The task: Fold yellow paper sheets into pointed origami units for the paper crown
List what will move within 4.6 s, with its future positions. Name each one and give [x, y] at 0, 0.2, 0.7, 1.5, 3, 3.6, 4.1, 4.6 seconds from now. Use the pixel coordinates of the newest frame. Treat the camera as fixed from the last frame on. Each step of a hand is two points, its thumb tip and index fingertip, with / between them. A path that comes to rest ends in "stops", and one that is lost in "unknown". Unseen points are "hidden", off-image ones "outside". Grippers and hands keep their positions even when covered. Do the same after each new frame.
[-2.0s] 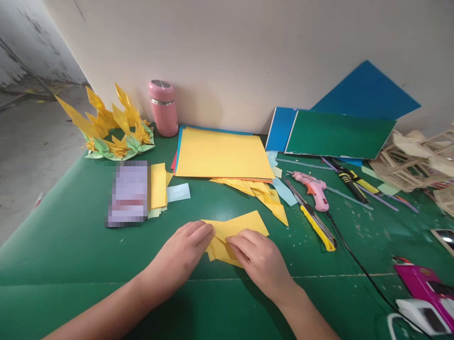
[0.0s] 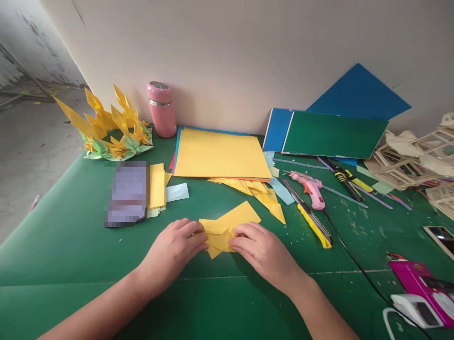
pointed yellow origami unit: [220, 239] [219, 237] [214, 235] [213, 233] [210, 232] stops
left hand: [207, 239]/[205, 244] [206, 239]/[206, 244] [208, 238]/[206, 247] [208, 238]/[206, 245] [204, 230]/[204, 240] [203, 226]/[206, 238] [193, 229]/[208, 235] [193, 226]/[208, 235]
right hand: [234, 242]/[230, 250] [237, 241]/[233, 247] [220, 248]/[218, 250] [218, 243]/[219, 249] [219, 234]/[221, 242] [220, 233]/[220, 237] [219, 233]/[218, 241] [218, 234]/[217, 240]

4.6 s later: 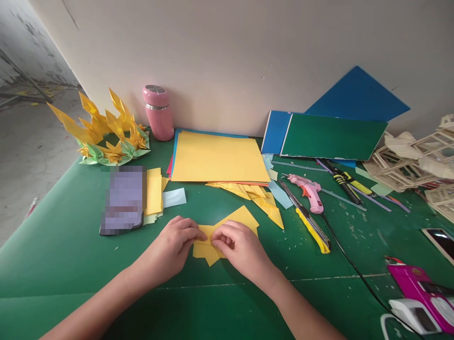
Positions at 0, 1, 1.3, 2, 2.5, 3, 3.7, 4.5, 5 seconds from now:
pointed yellow origami unit: [209, 235] [211, 234] [215, 238] [221, 238] [221, 236] [222, 218] [226, 224] [222, 234] [221, 236]
left hand: [191, 233]/[206, 241] [183, 243]/[208, 250] [183, 254]/[204, 256] [208, 240]/[205, 243] [207, 238]/[205, 248] [220, 225]/[214, 231] [226, 241]/[217, 250] [228, 244]/[213, 254] [229, 246]/[214, 253]
right hand: [216, 240]/[215, 247] [225, 237]/[217, 242] [224, 237]/[221, 240] [231, 239]/[220, 231] [231, 235]/[220, 232] [234, 222]/[220, 214] [219, 218]/[210, 225] [225, 212]/[214, 222] [228, 211]/[216, 217]

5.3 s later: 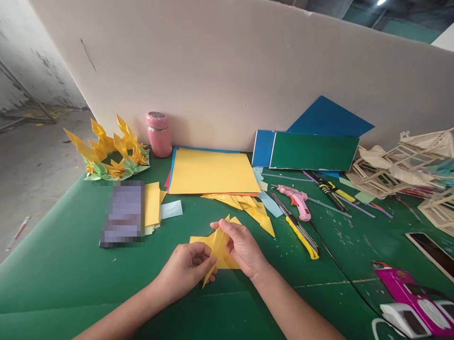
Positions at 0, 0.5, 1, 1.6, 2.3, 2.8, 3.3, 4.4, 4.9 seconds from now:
pointed yellow origami unit: [218, 246] [221, 252] [211, 235] [211, 231] [218, 229] [222, 233] [228, 226] [217, 236] [206, 223]
left hand: [223, 259]/[209, 266] [224, 266]/[208, 273] [218, 249]/[213, 252] [214, 248]/[203, 257] [202, 240]/[207, 246] [205, 238]/[208, 248] [208, 238]/[208, 248] [198, 229]/[198, 230] [183, 218]/[182, 210]
right hand: [222, 219]/[213, 226] [227, 216]/[220, 223] [212, 236]/[212, 244] [209, 234]/[214, 248] [210, 237]/[216, 248] [216, 238]/[218, 250] [221, 230]/[229, 248] [224, 230]/[224, 231] [217, 238]/[209, 221]

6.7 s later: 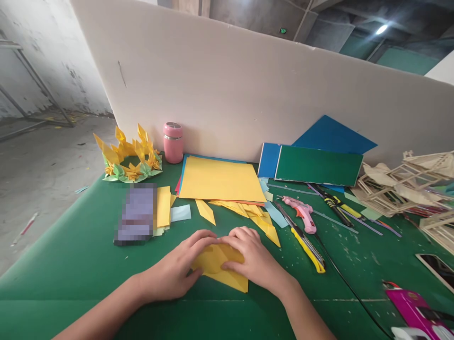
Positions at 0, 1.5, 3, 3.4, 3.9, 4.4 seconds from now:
yellow paper strip: [216, 256] [214, 249] [222, 245] [222, 245] [214, 238] [224, 245]
left hand: [195, 267]/[221, 245] [203, 251]/[202, 231] [214, 268]/[211, 252] [214, 257]/[211, 250] [206, 247]/[206, 252] [221, 256]/[210, 251]
right hand: [221, 263]/[217, 244] [227, 238]/[220, 240] [233, 244]/[234, 246] [234, 238]/[232, 241] [240, 250]/[223, 233] [217, 253]/[216, 255]

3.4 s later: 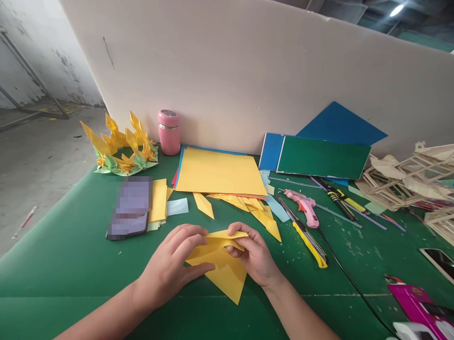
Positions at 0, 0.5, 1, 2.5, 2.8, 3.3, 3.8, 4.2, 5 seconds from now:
yellow paper strip: [219, 241] [210, 234] [221, 241] [222, 244] [220, 245] [220, 245] [220, 244] stops
left hand: [210, 254]/[207, 246] [202, 244]/[202, 248] [217, 253]/[206, 247] [208, 251]/[207, 262] [208, 252]/[220, 262] [210, 257]/[225, 256] [211, 257]/[226, 256] [211, 256]/[226, 256] [206, 261]/[220, 271]
right hand: [231, 234]/[230, 236] [237, 248]/[220, 229] [212, 250]/[213, 251] [212, 247]/[215, 255] [223, 235]/[224, 242] [220, 238]/[220, 243] [220, 236]/[221, 244] [231, 226]/[230, 232] [244, 218]/[243, 224]

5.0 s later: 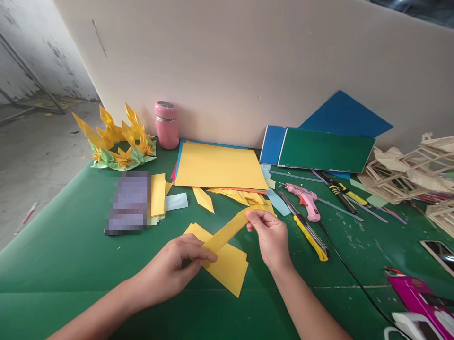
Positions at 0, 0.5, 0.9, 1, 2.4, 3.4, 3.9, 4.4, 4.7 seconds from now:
yellow paper strip: [222, 236] [219, 227] [212, 225] [211, 224] [217, 237] [218, 237] [217, 237] [216, 240] [214, 242]
left hand: [205, 256]/[220, 265] [203, 243]/[191, 244] [198, 236]/[192, 223] [195, 235]/[192, 225] [198, 244]/[203, 251] [198, 246]/[203, 248] [197, 247]/[203, 248] [198, 247]/[203, 249] [199, 246]/[207, 253]
right hand: [244, 212]/[242, 219] [245, 212]/[245, 217] [237, 219]/[238, 220] [236, 219]/[236, 214] [210, 254]/[213, 261] [214, 249]/[218, 260] [214, 250]/[212, 259] [217, 255]/[219, 267] [221, 239]/[212, 232]

